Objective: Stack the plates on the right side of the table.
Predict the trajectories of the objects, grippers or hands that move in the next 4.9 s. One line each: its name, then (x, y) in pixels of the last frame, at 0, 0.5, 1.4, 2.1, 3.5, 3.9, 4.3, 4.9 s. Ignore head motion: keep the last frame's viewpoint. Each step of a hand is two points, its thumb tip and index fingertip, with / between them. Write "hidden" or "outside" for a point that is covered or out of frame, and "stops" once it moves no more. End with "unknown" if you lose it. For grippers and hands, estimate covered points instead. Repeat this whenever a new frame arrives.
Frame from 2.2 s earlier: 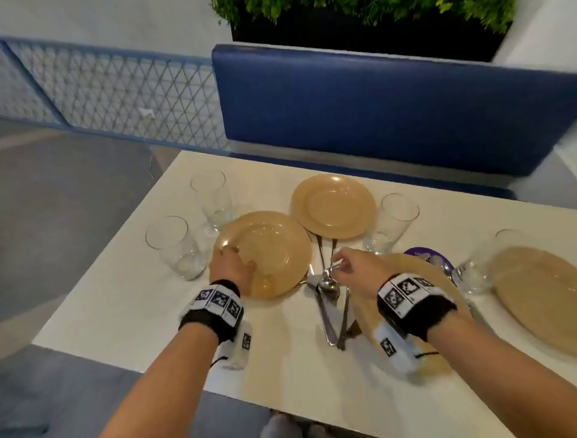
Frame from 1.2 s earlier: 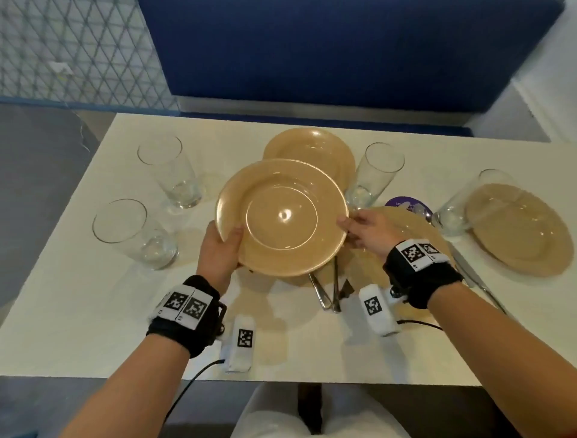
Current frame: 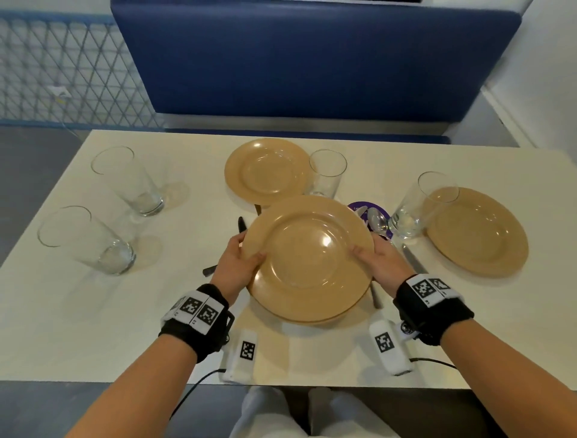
tan plate: (308, 257) (310, 267) (330, 277) (424, 293) (565, 284) outside (568, 208) (564, 203)
tan plate: (475, 231) (475, 231) (475, 231) (464, 229) hidden hidden hidden hidden
left hand: (265, 248)/(251, 232) (240, 183)/(234, 196) (268, 258)/(274, 260) (388, 285)/(380, 268) (551, 257)/(517, 251) (568, 211)/(534, 208) (540, 205)/(509, 185) (544, 205)/(508, 192)
right hand: (348, 242)/(346, 234) (350, 258)/(349, 248) (374, 259)/(373, 249) (517, 262)/(529, 264) outside outside outside outside

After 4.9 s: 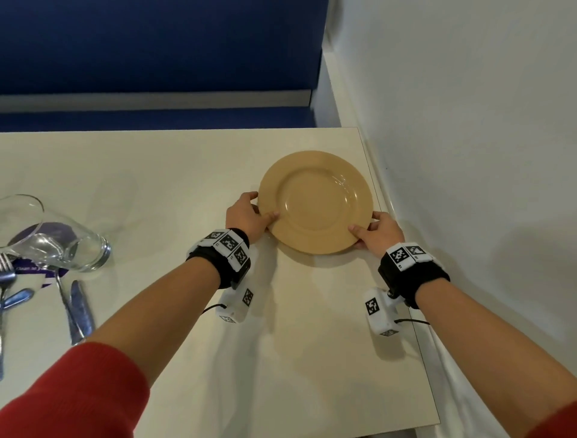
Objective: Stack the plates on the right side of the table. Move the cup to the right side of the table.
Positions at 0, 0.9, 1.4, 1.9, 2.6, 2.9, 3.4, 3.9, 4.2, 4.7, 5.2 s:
clear drinking glass: outside outside outside outside (301, 262) (316, 259) (319, 253) (314, 258) stops
clear drinking glass: (52, 235) (52, 235) (53, 236) (148, 238) (369, 269) (373, 260) stops
left hand: (278, 209)/(255, 192) outside outside outside (317, 289)/(294, 237) (327, 288)/(307, 239) (329, 289)/(300, 228) (127, 266)/(107, 239) outside outside outside
right hand: (350, 226)/(369, 213) (49, 260)/(98, 205) (24, 263)/(52, 213) (117, 261)/(150, 215) (346, 285)/(380, 253) (348, 276)/(381, 245) (347, 280)/(388, 250) (234, 321)/(242, 329) outside/(0, 321) outside outside

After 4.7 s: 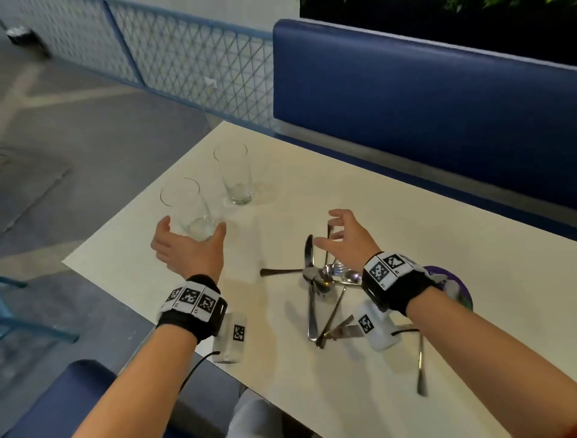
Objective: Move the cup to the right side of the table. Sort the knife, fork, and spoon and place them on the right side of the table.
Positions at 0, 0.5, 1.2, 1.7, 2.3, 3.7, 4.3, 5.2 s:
clear drinking glass: (188, 209) (196, 214) (205, 200) (368, 249) outside outside outside outside
clear drinking glass: (234, 173) (234, 173) (269, 178) (514, 309) outside outside outside hidden
silver table knife: (535, 419) (535, 419) (535, 419) (535, 419) (535, 419) (535, 419) (535, 419) (468, 321)
left hand: (223, 224)/(168, 218) (208, 215)/(184, 200) (220, 205)/(199, 184) (410, 276)/(378, 240) outside outside (508, 380)/(492, 355) (380, 326)/(382, 316)
right hand: (313, 238)/(328, 211) (228, 185)/(260, 159) (254, 185)/(279, 166) (486, 310)/(522, 278) outside outside outside/(551, 436) (469, 346)/(461, 338)

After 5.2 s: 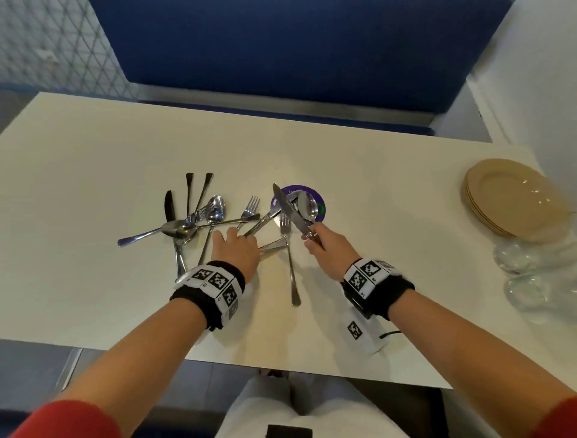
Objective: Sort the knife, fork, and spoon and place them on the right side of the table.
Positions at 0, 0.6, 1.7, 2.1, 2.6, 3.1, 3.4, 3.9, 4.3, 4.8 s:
silver table knife: (298, 217) (254, 208) (279, 201) (258, 204) (217, 177) (227, 203) (223, 205) (212, 208) (217, 208) (212, 206)
silver table knife: (260, 249) (223, 197) (286, 201) (252, 203) (230, 182) (233, 201) (228, 203) (221, 207) hidden hidden
silver table knife: (174, 233) (174, 233) (174, 233) (174, 233) (174, 233) (174, 238) (169, 244) (153, 238) (148, 244) (142, 230)
left hand: (241, 250)/(246, 242) (247, 228)/(248, 221) (282, 219)/(291, 215) (268, 223)/(274, 216) (198, 205)/(184, 208) (177, 241)/(168, 259) (179, 252)/(163, 260) (157, 257)/(142, 265) (152, 252)/(149, 258) (148, 232)/(146, 237)
right hand: (307, 237)/(304, 234) (256, 237)/(264, 231) (279, 211)/(282, 204) (250, 212)/(260, 207) (221, 180)/(212, 199) (216, 207)/(218, 215) (214, 208)/(215, 216) (206, 212)/(203, 221) (209, 212)/(207, 220) (206, 210)/(203, 217)

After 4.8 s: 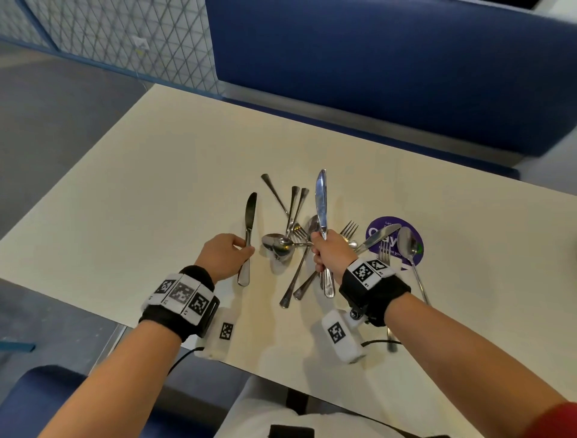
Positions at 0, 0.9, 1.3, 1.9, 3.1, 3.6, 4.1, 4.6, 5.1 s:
silver table knife: (324, 230) (408, 232) (451, 259) (446, 262) (522, 256) (512, 242) (511, 241) (535, 248) (523, 246)
silver table knife: (247, 239) (412, 233) (456, 260) (454, 262) hidden hidden hidden (511, 235) (510, 230)
silver table knife: (350, 257) (364, 246) (370, 241) (367, 246) hidden hidden hidden hidden hidden
left hand: (253, 243)/(248, 247) (377, 246)/(374, 242) (362, 251)/(358, 241) (352, 251)/(348, 249) (518, 270)/(516, 261) (514, 249)/(504, 241) (505, 247)/(497, 235) (525, 239)/(512, 239) (517, 239)/(506, 235)
right hand: (311, 232)/(310, 239) (385, 227)/(386, 238) (432, 249)/(432, 266) (431, 262)/(433, 266) (512, 259)/(495, 258) (519, 250)/(500, 247) (521, 248)/(507, 251) (534, 248)/(530, 241) (516, 247)/(518, 249)

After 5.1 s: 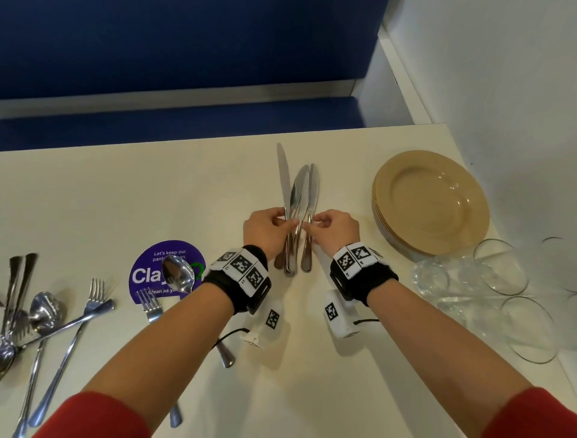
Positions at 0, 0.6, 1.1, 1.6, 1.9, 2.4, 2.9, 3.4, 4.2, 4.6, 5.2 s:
silver table knife: (287, 208) (288, 217) (290, 215) (293, 216) (298, 219) (294, 219) stops
silver table knife: hidden (280, 221) (282, 221) (286, 221) (291, 226) (286, 226) (280, 227) stops
silver spoon: (188, 291) (188, 291) (188, 291) (188, 291) (188, 291) (191, 298) (194, 305) (20, 321) outside outside outside
silver spoon: (50, 331) (50, 331) (50, 331) (50, 331) (50, 331) (50, 331) (50, 331) (63, 332) (85, 334) (75, 303) outside
left hand: (296, 215)/(291, 211) (293, 226)/(272, 208) (292, 227)/(277, 221) (297, 227)/(282, 221) (302, 235)/(284, 229) (214, 241)/(202, 230) (131, 332)/(123, 330) (4, 330)/(42, 322) outside outside outside
right hand: (303, 221)/(310, 219) (307, 231)/(317, 234) (314, 224)/(317, 224) (306, 230)/(306, 226) (312, 234)/(317, 229) (238, 237)/(246, 233) (191, 320)/(202, 322) (14, 347)/(12, 334) (58, 351)/(59, 336) (53, 335)/(63, 339) outside

